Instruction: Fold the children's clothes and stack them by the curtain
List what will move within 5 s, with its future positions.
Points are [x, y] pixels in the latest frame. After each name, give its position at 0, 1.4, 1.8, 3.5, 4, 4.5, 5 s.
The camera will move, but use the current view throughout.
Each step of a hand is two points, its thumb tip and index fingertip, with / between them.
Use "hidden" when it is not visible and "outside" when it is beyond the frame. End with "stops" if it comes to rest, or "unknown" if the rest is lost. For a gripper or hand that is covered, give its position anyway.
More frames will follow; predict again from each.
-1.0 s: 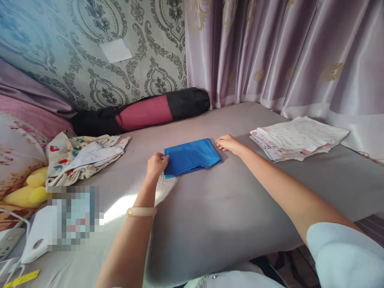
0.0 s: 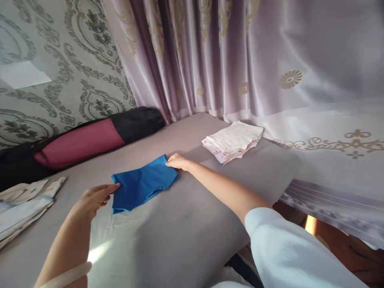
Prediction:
folded blue garment: [144, 183] [236, 129] [232, 136] hidden hidden hidden hidden
white baby shirt with blue trim: [18, 213] [18, 213] [18, 213] [18, 213] [18, 213] [18, 213] [8, 202]
left hand: [126, 181]/[116, 190] [221, 136]/[222, 139] [216, 146]/[216, 149] outside outside outside outside
right hand: [166, 166]/[168, 167] [248, 121]/[249, 119] [246, 123]/[249, 121] unknown

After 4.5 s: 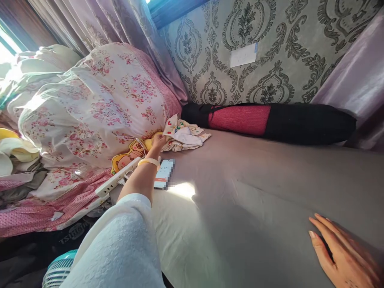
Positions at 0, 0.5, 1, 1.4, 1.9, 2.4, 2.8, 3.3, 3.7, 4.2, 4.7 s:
white baby shirt with blue trim: [186, 137] [194, 135] [233, 158] [260, 174] [283, 178] [289, 198] [284, 201] [288, 200] [296, 201] [297, 202] [291, 195]
left hand: [169, 134]/[168, 137] [189, 120]/[188, 126] [240, 139]/[236, 148] [275, 159]/[268, 165] [259, 170]/[270, 163] [268, 174]/[270, 172] [279, 176]/[280, 176] [282, 169]/[279, 174] [275, 183]/[268, 182] [266, 179]/[267, 178] [257, 163]/[259, 165]
right hand: [311, 237]/[313, 213] [314, 237]/[308, 218] [299, 213]/[296, 205] [267, 185]/[264, 181] [329, 184]/[319, 171] [323, 201]/[327, 208] [307, 191]/[295, 189] [309, 181]/[300, 180] [338, 179]/[331, 183] [343, 180]/[342, 191] [336, 181]/[325, 179]

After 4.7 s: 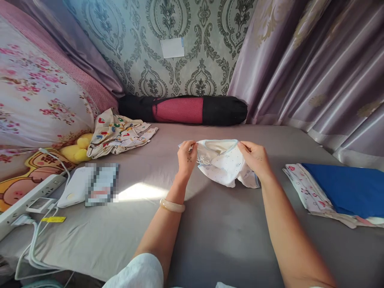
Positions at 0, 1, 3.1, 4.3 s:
white baby shirt with blue trim: [222, 162] [217, 180] [219, 160] [219, 168]
left hand: [196, 145]/[198, 146] [178, 125]/[173, 128] [198, 118]/[194, 121] [179, 122]/[180, 125]

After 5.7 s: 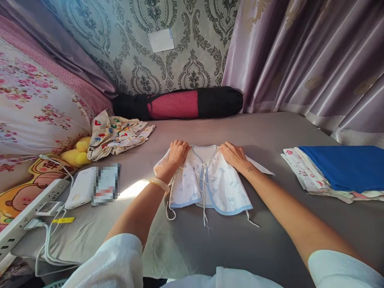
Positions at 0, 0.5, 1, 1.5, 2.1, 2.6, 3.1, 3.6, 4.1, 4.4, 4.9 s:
white baby shirt with blue trim: [208, 180] [207, 174] [207, 173] [207, 172] [206, 171] [205, 172] [204, 171] [205, 172] [203, 170] stops
right hand: [220, 149]/[221, 151] [221, 145]/[222, 147] [247, 151]/[247, 154] [249, 148]/[249, 148] [257, 151]/[257, 148] [242, 199]/[237, 182] [241, 194]/[237, 182] [243, 195]/[239, 189] [209, 185]/[209, 181] [211, 182]/[210, 183] [206, 169]/[202, 168]

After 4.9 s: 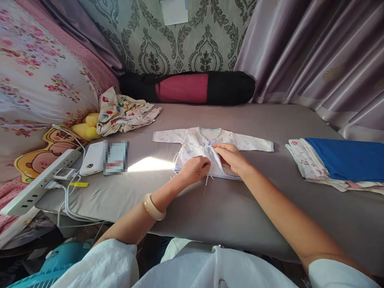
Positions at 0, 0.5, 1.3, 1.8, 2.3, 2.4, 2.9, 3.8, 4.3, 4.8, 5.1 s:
left hand: [207, 165]/[209, 169] [204, 156]/[203, 157] [205, 163]/[203, 161] [205, 163]/[205, 162] [204, 162]/[202, 165] [204, 161]/[202, 165] [202, 161]/[201, 165] [213, 168]/[211, 155] [212, 164]/[209, 152] [211, 162]/[206, 150] [209, 162]/[202, 149]
right hand: [213, 151]/[209, 150] [210, 163]/[202, 164] [213, 140]/[207, 141] [207, 139]/[209, 142] [212, 135]/[209, 138] [214, 138]/[209, 139] [214, 136]/[211, 135] [215, 143]/[215, 135] [222, 130]/[220, 130] [201, 127]/[199, 128] [198, 128]/[196, 128]

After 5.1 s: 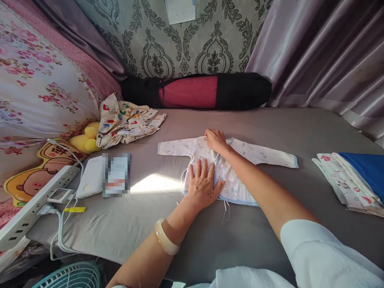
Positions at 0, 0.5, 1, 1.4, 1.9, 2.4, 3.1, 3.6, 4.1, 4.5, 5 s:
left hand: [223, 182]/[213, 164] [220, 182]/[213, 163] [223, 188]/[219, 171] [221, 190]/[218, 171] [217, 177]/[217, 175] [233, 169]/[235, 168] [249, 160]/[245, 148] [253, 161]/[247, 147] [254, 163]/[246, 149] [234, 150]/[233, 143] [221, 147]/[220, 141]
right hand: [207, 138]/[205, 138] [215, 150]/[210, 141] [234, 180]/[234, 165] [247, 191]/[243, 174] [284, 155]/[274, 154] [287, 155]/[289, 152] [284, 157]/[283, 153] [291, 137]/[289, 137] [271, 135]/[269, 135] [259, 139]/[255, 138] [248, 138]/[244, 139]

